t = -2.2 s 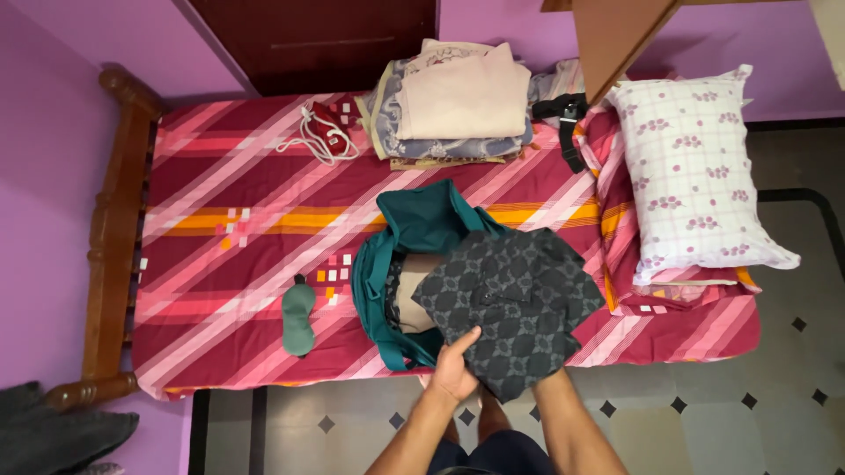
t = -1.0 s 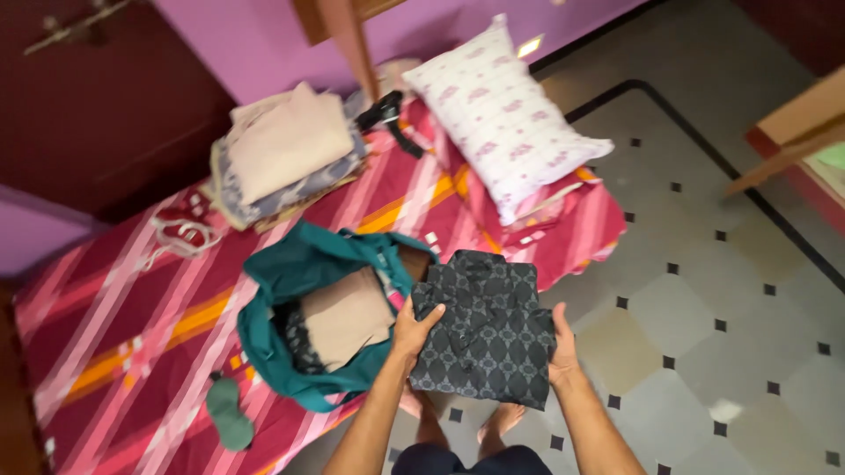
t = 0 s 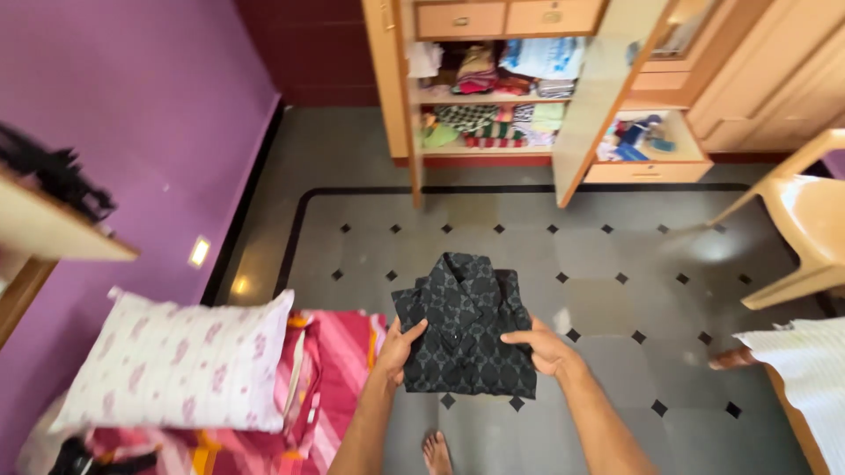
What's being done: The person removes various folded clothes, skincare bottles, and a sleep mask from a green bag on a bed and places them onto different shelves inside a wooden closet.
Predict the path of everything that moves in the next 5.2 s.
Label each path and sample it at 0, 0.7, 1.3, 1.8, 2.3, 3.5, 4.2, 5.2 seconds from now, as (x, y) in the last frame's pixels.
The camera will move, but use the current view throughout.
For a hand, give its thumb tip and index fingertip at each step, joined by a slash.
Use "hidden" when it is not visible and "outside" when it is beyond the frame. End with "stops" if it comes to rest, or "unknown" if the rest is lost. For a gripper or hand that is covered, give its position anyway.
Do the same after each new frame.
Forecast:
folded black patterned shirt: (466, 327) (543, 134) (590, 22) outside outside outside outside outside
left hand: (426, 322)/(423, 306) (504, 136)/(499, 120) (548, 22)/(549, 26) outside outside outside outside outside
right hand: (506, 338)/(501, 311) (573, 163)/(576, 144) (612, 56)/(626, 28) outside outside outside outside outside

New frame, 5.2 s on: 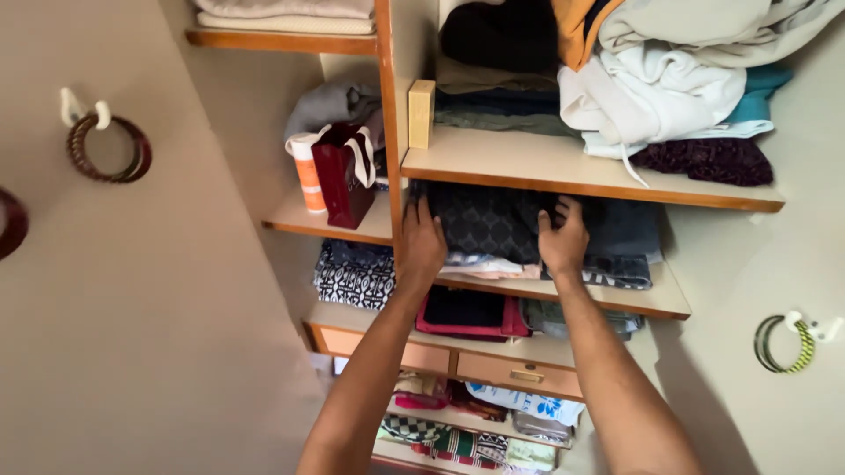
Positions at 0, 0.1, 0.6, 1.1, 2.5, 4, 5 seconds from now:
folded black patterned shirt: (487, 222) (477, 226) (484, 257) hidden hidden hidden hidden
left hand: (437, 217)/(421, 193) (426, 236)/(412, 216) (258, 374)/(244, 356) unknown
right hand: (539, 213)/(560, 199) (538, 227)/(557, 210) (332, 335)/(324, 315) unknown

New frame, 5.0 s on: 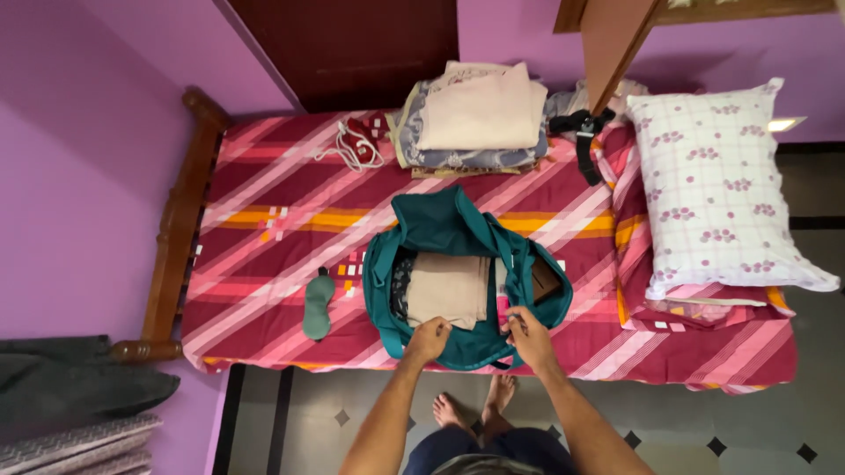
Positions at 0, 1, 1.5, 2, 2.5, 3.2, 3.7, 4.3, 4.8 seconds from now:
folded beige trousers: (448, 289) (448, 289) (452, 297) (453, 298) (456, 290) (436, 308) (454, 327) (460, 309) (437, 296)
left hand: (448, 327)/(448, 326) (446, 305)/(438, 296) (428, 303)/(407, 295) (435, 299)/(407, 296) (443, 288)/(438, 287) (426, 310)/(423, 301) (416, 325)/(426, 317) (419, 328)/(411, 316) (411, 287)/(429, 290)
right hand: (511, 319)/(505, 315) (477, 310)/(474, 308) (474, 311)/(471, 310) (473, 311)/(470, 311) (475, 315)/(472, 314) (501, 315)/(496, 315) (510, 321)/(491, 334) (478, 311)/(487, 292) (448, 324)/(425, 301)

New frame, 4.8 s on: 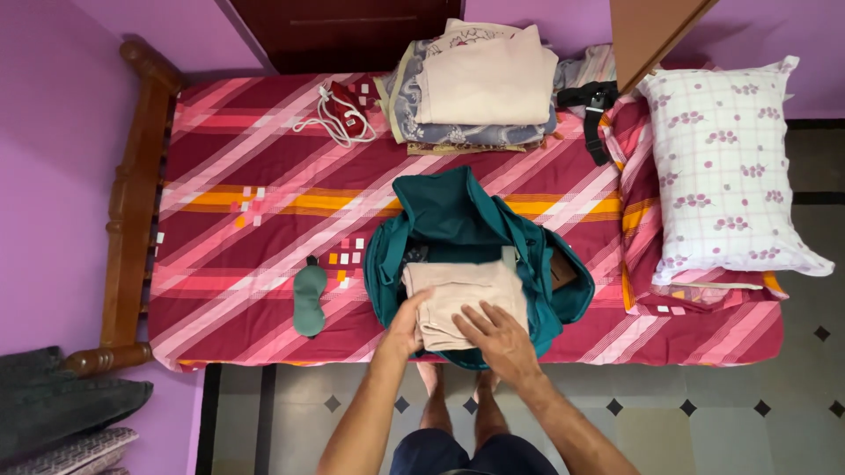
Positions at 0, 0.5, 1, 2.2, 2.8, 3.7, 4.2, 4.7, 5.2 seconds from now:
folded beige trousers: (463, 302) (473, 306) (479, 316) outside outside outside outside outside hidden
left hand: (430, 290)/(447, 291) (436, 310)/(447, 291) (441, 313)/(455, 296) outside outside outside outside unknown
right hand: (482, 336)/(458, 313) (553, 304)/(540, 310) (521, 322)/(510, 312) outside outside outside outside outside unknown

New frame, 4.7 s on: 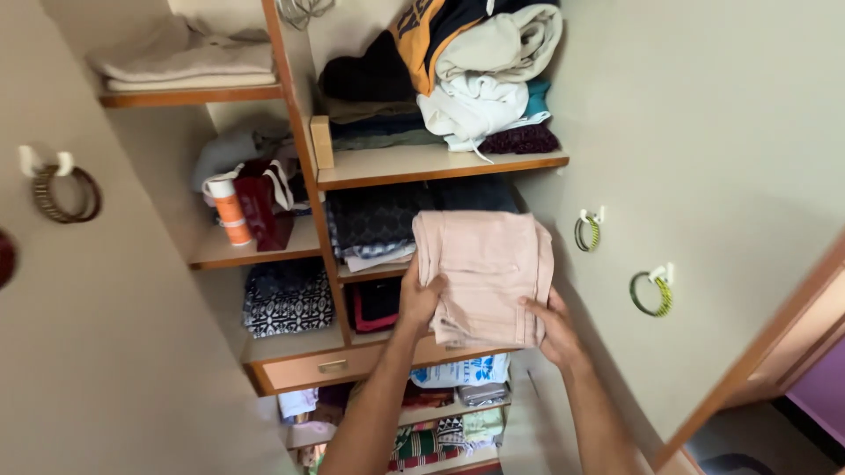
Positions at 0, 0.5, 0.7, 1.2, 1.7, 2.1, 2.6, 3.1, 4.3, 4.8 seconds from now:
folded beige trousers: (483, 277) (486, 214) (485, 211) (480, 203) (484, 199) (484, 199) hidden hidden hidden hidden
left hand: (444, 278)/(430, 246) (450, 207)/(437, 185) (448, 194)/(436, 189) (456, 214)/(435, 194) (411, 293)/(411, 285) (317, 428)/(321, 412) outside unknown
right hand: (521, 303)/(523, 281) (515, 213)/(518, 200) (514, 208)/(527, 193) (510, 230)/(524, 221) (426, 312)/(424, 299) (338, 422)/(330, 414) outside unknown

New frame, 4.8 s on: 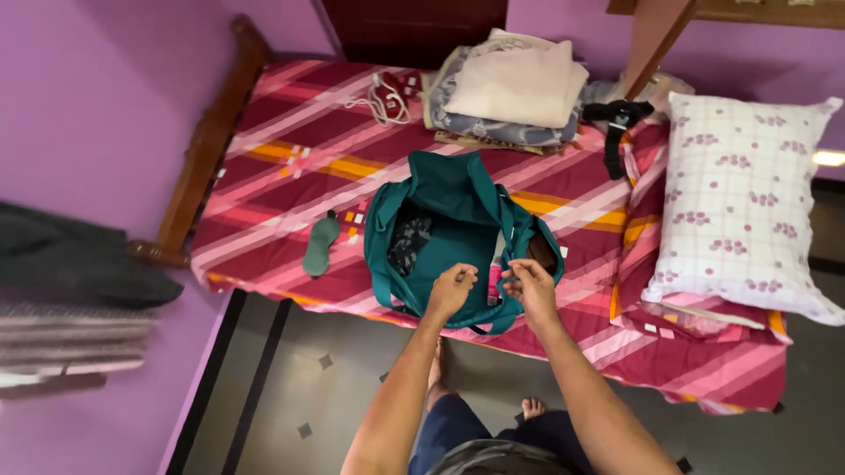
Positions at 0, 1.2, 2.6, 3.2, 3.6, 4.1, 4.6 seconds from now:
dark camouflage shorts: (409, 241) (407, 245) (447, 239) (446, 233) (444, 226) (456, 203) (463, 216)
left hand: (472, 272)/(475, 270) (417, 266)/(405, 255) (411, 227)/(419, 220) (395, 218)/(440, 230) (412, 213)/(428, 218) (487, 240)/(464, 201) (425, 194)/(449, 209)
right hand: (517, 265)/(511, 264) (473, 278)/(469, 277) (468, 250)/(468, 240) (464, 236)/(464, 219) (460, 219)/(462, 212) (491, 209)/(478, 211) (504, 217)/(487, 208)

